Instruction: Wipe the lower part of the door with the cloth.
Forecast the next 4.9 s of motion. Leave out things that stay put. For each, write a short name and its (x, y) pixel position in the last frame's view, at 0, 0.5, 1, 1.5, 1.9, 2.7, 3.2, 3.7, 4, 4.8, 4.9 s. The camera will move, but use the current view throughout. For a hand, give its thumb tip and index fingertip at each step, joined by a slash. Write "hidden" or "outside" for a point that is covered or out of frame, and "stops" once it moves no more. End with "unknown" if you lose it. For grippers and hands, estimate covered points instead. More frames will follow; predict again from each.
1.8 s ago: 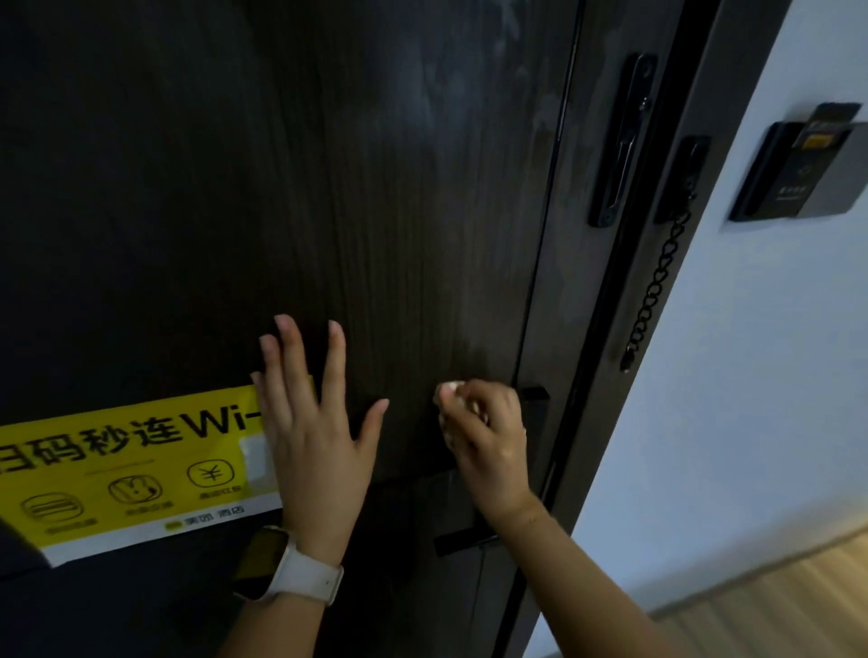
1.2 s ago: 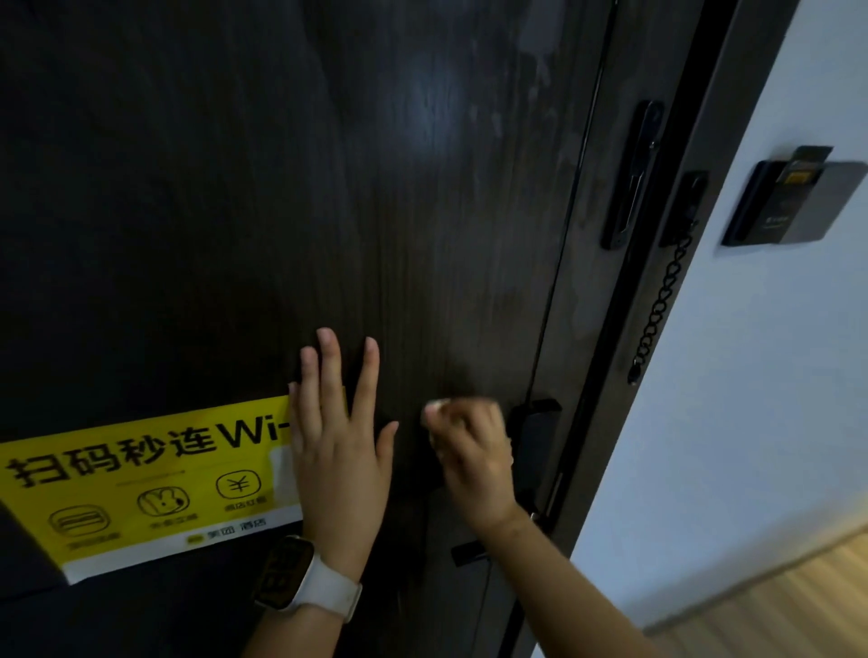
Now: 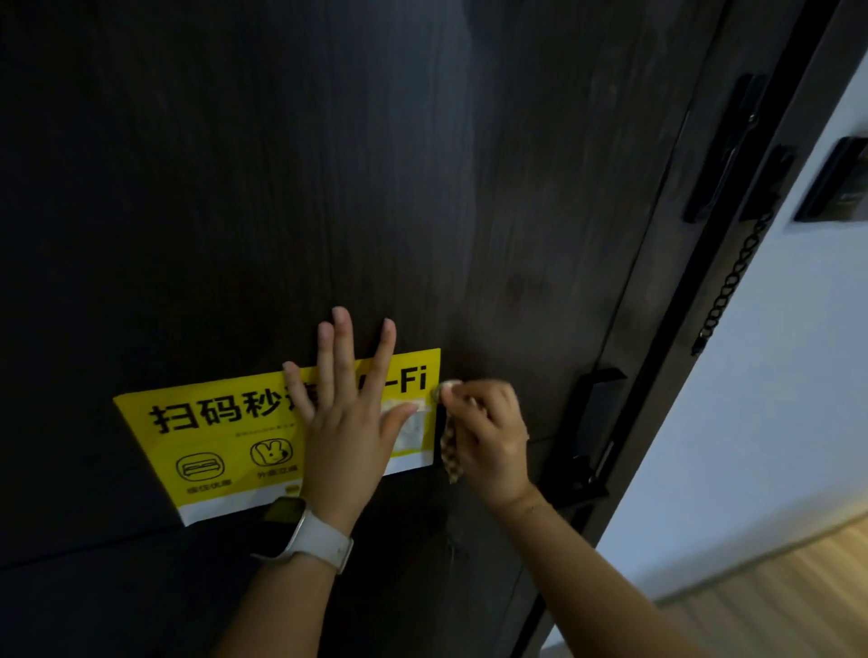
checkered cloth: (449, 437) (446, 611) outside outside outside outside outside outside outside outside outside
left hand: (416, 394)/(380, 319) (369, 503)/(341, 454) outside outside outside outside outside outside stops
right hand: (457, 396)/(451, 381) (436, 558)/(433, 545) outside outside outside outside outside outside outside outside outside

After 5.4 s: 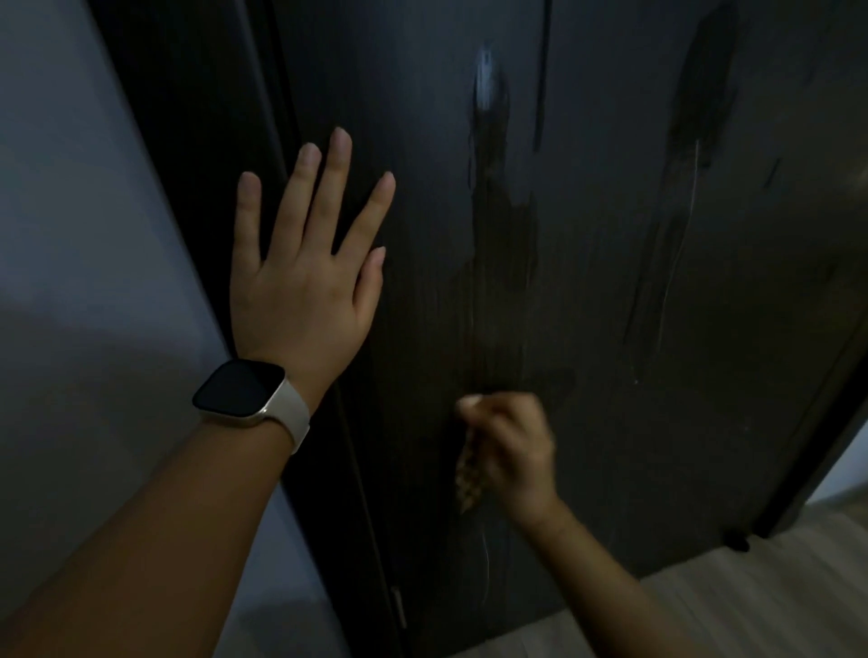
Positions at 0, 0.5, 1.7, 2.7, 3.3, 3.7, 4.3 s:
checkered cloth: (469, 468) (503, 410) (562, 231) (532, 247) (562, 170) (515, 263) (530, 174)
left hand: (374, 242)/(380, 165) (375, 237)/(381, 160) (353, 249)/(374, 165) (383, 250)/(373, 165) (381, 224)/(378, 135) outside outside
right hand: (478, 417)/(467, 403) (521, 352)/(512, 343) (602, 134)/(598, 140) (535, 142)/(531, 150) (569, 34)/(563, 68) (475, 203)/(449, 188) (513, 52)/(496, 69)

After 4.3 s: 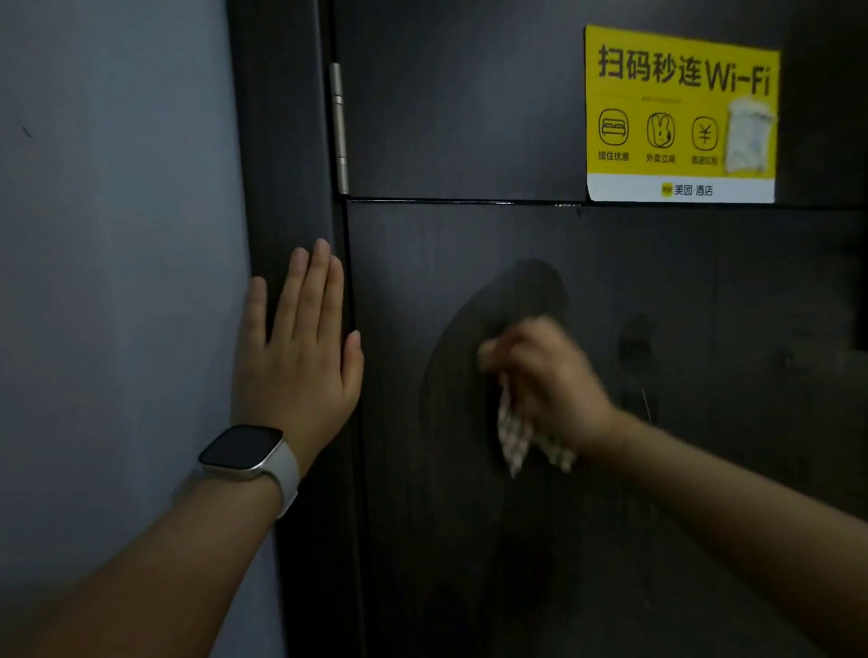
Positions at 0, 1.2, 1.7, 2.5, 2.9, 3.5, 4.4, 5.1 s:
checkered cloth: (517, 427) (397, 305) (389, 301) (400, 468) (407, 455) (407, 594) (478, 609) outside
left hand: (349, 327)/(321, 254) (345, 326)/(312, 258) (334, 328)/(314, 265) (331, 347)/(314, 289) (353, 493)/(318, 438) (365, 628)/(331, 568) outside/(339, 635) outside/(340, 634)
right hand: (499, 356)/(489, 359) (399, 238)/(390, 226) (367, 226)/(360, 225) (371, 404)/(358, 396) (392, 381)/(390, 388) (392, 516)/(386, 517) (484, 539)/(481, 535) (500, 601)/(500, 614)

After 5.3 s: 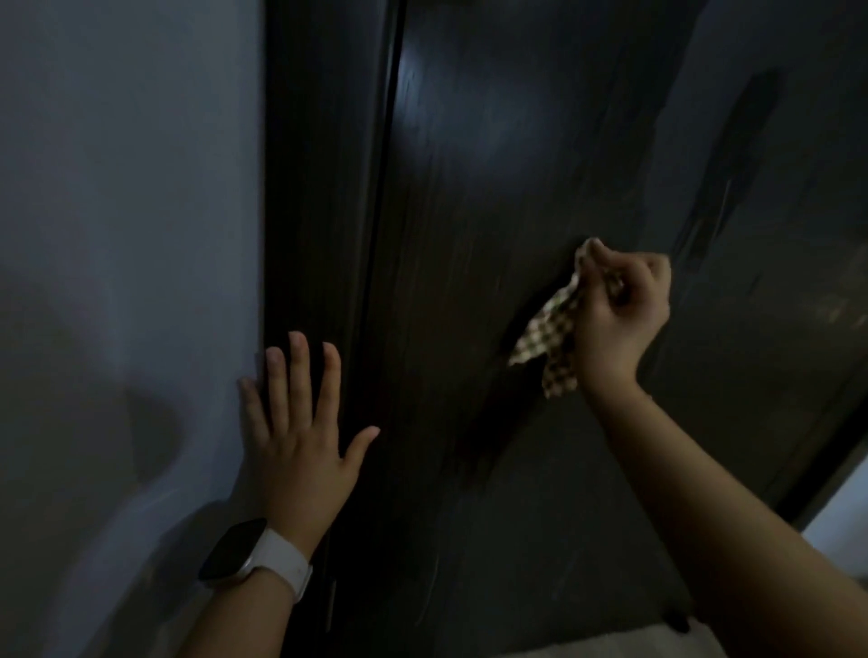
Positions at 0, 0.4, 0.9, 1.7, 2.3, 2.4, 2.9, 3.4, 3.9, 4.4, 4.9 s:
checkered cloth: (552, 328) (474, 490) (416, 587) (414, 575) (403, 657) outside outside outside outside (374, 577) (370, 593)
left hand: (377, 422)/(324, 342) (350, 458)/(296, 404) (384, 470)/(299, 407) (385, 466)/(295, 410) (384, 532)/(393, 460) (380, 532)/(393, 459) (387, 531)/(396, 462) (386, 529)/(395, 459) (382, 530)/(396, 458) (339, 529)/(318, 459) (337, 527)/(320, 459)
right hand: (593, 257)/(591, 261) (477, 447)/(472, 448) (438, 556)/(437, 566) (445, 549)/(448, 553) (428, 628)/(434, 639) (427, 632)/(431, 642) (418, 646)/(423, 649) (415, 641)/(418, 643) (409, 641)/(412, 643) (400, 547)/(404, 552) (396, 564)/(400, 568)

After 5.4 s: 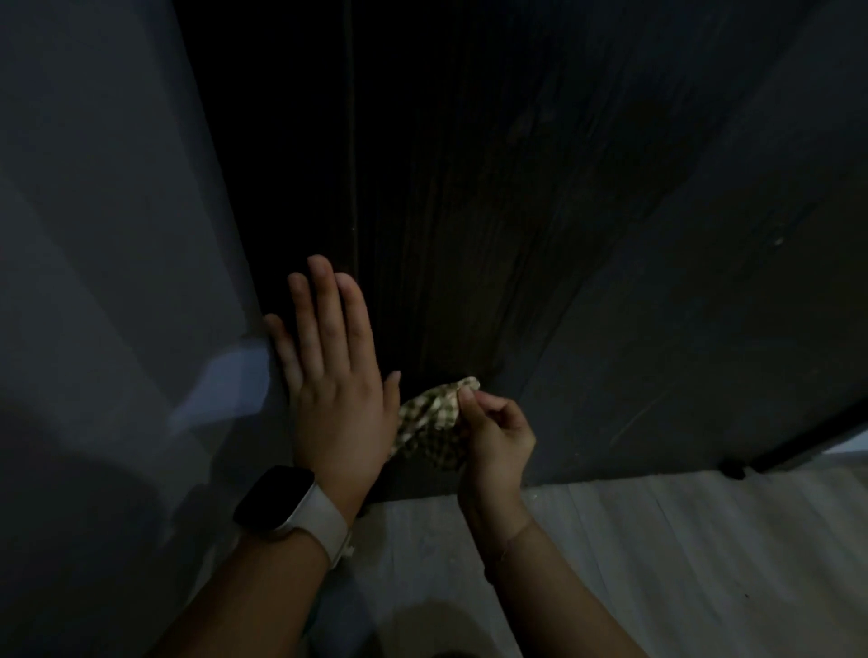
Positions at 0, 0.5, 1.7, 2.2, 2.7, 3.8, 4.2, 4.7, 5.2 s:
checkered cloth: (434, 418) (546, 345) (473, 482) (456, 484) (438, 487) (428, 318) (472, 438) outside outside
left hand: (393, 360)/(333, 270) (431, 350)/(381, 258) (439, 345)/(383, 257) (442, 347)/(378, 260) (440, 351)/(384, 263) (360, 351)/(316, 276) (386, 374)/(354, 276) outside outside
right hand: (463, 394)/(468, 400) (588, 296)/(598, 300) (511, 468)/(510, 466) unknown

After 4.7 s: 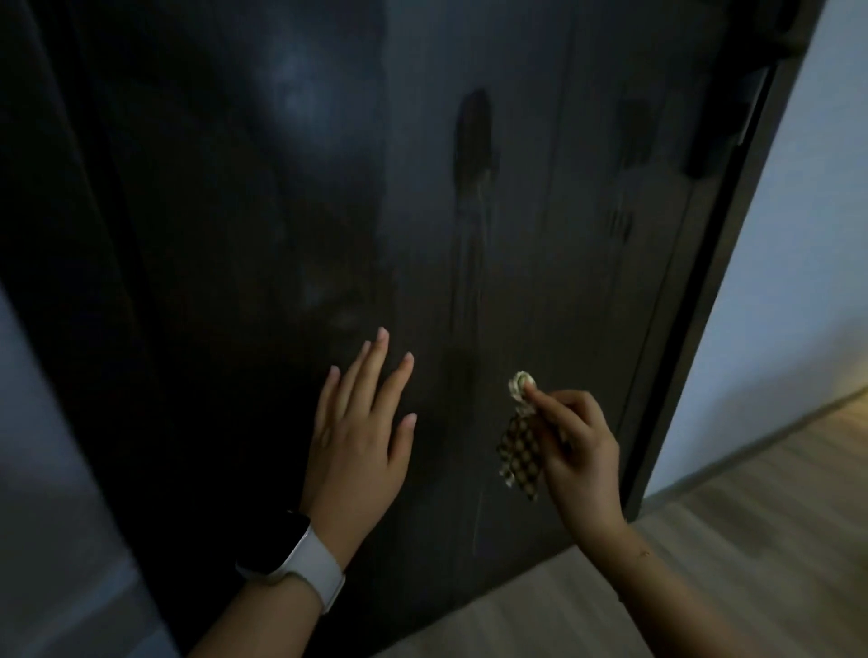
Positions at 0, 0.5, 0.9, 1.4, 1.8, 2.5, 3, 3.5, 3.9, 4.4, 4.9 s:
checkered cloth: (521, 441) (516, 253) (500, 244) (490, 206) (485, 153) (543, 201) (549, 173) (548, 72) (424, 66) (496, 86) (506, 59)
left hand: (408, 415)/(405, 356) (437, 263)/(432, 202) (437, 254)/(431, 191) (438, 266)/(431, 191) (438, 271)/(430, 195) (442, 210)/(447, 127) (397, 128)/outside (387, 160)/outside (385, 161)/(365, 2) (388, 158)/outside (389, 160)/outside
right hand: (534, 421)/(529, 381) (530, 259)/(528, 223) (496, 257)/(500, 234) (498, 220)/(494, 216) (493, 167)/(488, 163) (564, 133)/(566, 129) (563, 108)/(554, 112) (548, 78)/(532, 76) (448, 89)/(415, 51) (428, 5)/outside outside

